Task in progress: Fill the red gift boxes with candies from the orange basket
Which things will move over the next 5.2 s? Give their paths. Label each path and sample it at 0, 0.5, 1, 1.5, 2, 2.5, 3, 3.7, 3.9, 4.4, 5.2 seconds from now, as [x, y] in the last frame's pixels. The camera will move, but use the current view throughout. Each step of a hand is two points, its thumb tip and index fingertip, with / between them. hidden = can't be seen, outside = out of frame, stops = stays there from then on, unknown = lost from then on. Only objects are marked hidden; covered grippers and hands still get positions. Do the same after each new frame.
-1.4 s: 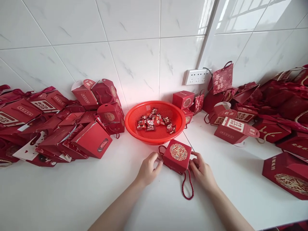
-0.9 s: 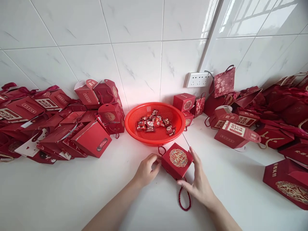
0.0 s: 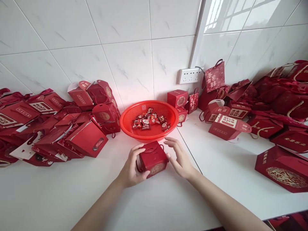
red hexagonal gift box with gold emblem: [153, 159] [157, 165] [155, 162] [158, 163] [156, 166] [157, 168] [153, 162] [156, 169] [157, 166] stops
left hand: [148, 171]/[144, 151] [151, 172]/[154, 159] [148, 171]/[154, 160] [159, 181]/[154, 153] [152, 180]/[147, 152] [149, 185]/[147, 152] [145, 170]/[139, 147] [136, 163]/[143, 152] [139, 156]/[137, 143] [145, 165]/[151, 164] [153, 179]/[151, 149]
right hand: [167, 154]/[164, 144] [164, 168]/[156, 162] [160, 171]/[158, 152] [159, 173]/[163, 159] [163, 176]/[169, 173] [163, 192]/[161, 178] [173, 161]/[171, 161] [170, 161]/[178, 170] [170, 160]/[178, 167] [166, 156]/[177, 163] [165, 185]/[156, 151]

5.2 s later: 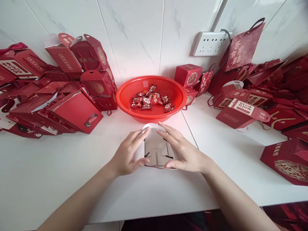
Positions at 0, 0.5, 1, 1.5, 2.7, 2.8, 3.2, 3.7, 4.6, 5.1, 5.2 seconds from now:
red hexagonal gift box with gold emblem: [157, 149] [156, 149] [157, 153] [154, 154] [151, 144] [150, 146] [152, 147] [153, 148] [154, 148] [156, 149] [158, 149]
left hand: [149, 162]/[150, 129] [149, 158]/[153, 134] [149, 151]/[152, 133] [142, 141]/[145, 135] [148, 169]/[147, 136] [148, 165]/[148, 135] [146, 164]/[147, 136] [146, 161]/[148, 138] [147, 161]/[143, 149] [149, 165]/[144, 152] [151, 165]/[147, 151]
right hand: [163, 169]/[156, 132] [170, 171]/[157, 130] [165, 136]/[159, 135] [165, 169]/[159, 156] [155, 157]/[151, 157] [154, 154]/[149, 153] [158, 104]/[158, 99] [157, 108]/[155, 104] [159, 119]/[161, 122] [179, 132]/[176, 128] [175, 140]/[168, 135]

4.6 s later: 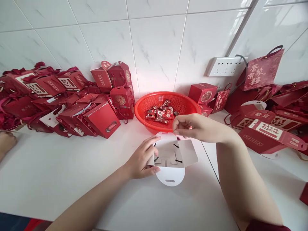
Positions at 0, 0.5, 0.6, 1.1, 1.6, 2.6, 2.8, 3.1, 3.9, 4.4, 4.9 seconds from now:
dark red wrapped candy: [179, 137] [183, 140] [184, 140] [188, 144] [161, 161] stops
red candy with white heart label: hidden hidden hidden hidden hidden hidden [161, 111] [163, 143] [173, 164] [169, 161] [165, 158]
left hand: [161, 170]/[158, 158] [163, 175]/[158, 161] [165, 174]/[161, 160] [165, 176]/[164, 160] [164, 177]/[161, 161] [161, 177]/[160, 159] [160, 171]/[159, 157] [159, 170]/[156, 157] [163, 185]/[157, 164] [164, 180]/[157, 163] [161, 171]/[156, 158]
right hand: [176, 131]/[177, 134] [194, 147]/[191, 141] [189, 154]/[181, 148] [188, 154]/[184, 149] [154, 119]/[154, 118] [160, 109]/[156, 105] [169, 114]/[168, 108] [176, 143]/[167, 136] [178, 159]/[175, 161] [166, 156]/[164, 159] [167, 153]/[163, 155]

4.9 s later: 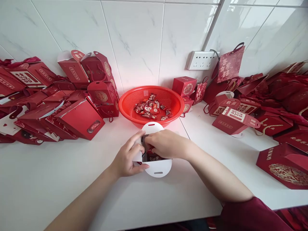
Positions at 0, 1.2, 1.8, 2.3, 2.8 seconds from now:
red candy with white heart label: [153, 153] [155, 114] hidden hidden hidden
left hand: [149, 166]/[144, 154] [144, 158]/[141, 154] [147, 164]/[143, 157] [147, 166]/[143, 157] [145, 161]/[144, 156]
right hand: [154, 148]/[151, 150] [156, 120]/[153, 110] [144, 113]/[141, 115] [143, 114]/[139, 115] [154, 111]/[150, 106]

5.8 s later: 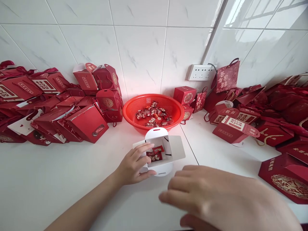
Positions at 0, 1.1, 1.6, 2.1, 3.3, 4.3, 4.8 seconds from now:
red hexagonal gift box with gold emblem: [158, 153] [154, 151] [153, 149] [153, 150] [154, 147] stops
left hand: [154, 173]/[149, 165] [150, 167]/[145, 154] [148, 167]/[144, 154] [148, 166]/[144, 153] [141, 105]/[141, 107] [136, 123]/[137, 122] [135, 122]/[137, 122]
right hand: [181, 205]/[169, 197] [146, 120]/[144, 117] [141, 112]/[142, 110] unknown

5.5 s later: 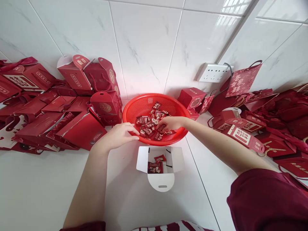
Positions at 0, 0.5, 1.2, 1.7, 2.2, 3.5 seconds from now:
shiny red wrapped candy: hidden hidden hidden hidden [161, 115] [185, 146]
left hand: [140, 137]/[140, 136] [147, 139]/[148, 136] [146, 140]/[148, 138] [147, 140]/[148, 137] [148, 140]/[148, 136] [153, 139]/[150, 141]
right hand: [165, 131]/[157, 130] [175, 117]/[172, 115] [153, 113]/[150, 112] [161, 118]/[161, 116] [163, 120]/[164, 120] [193, 138]/[188, 141]

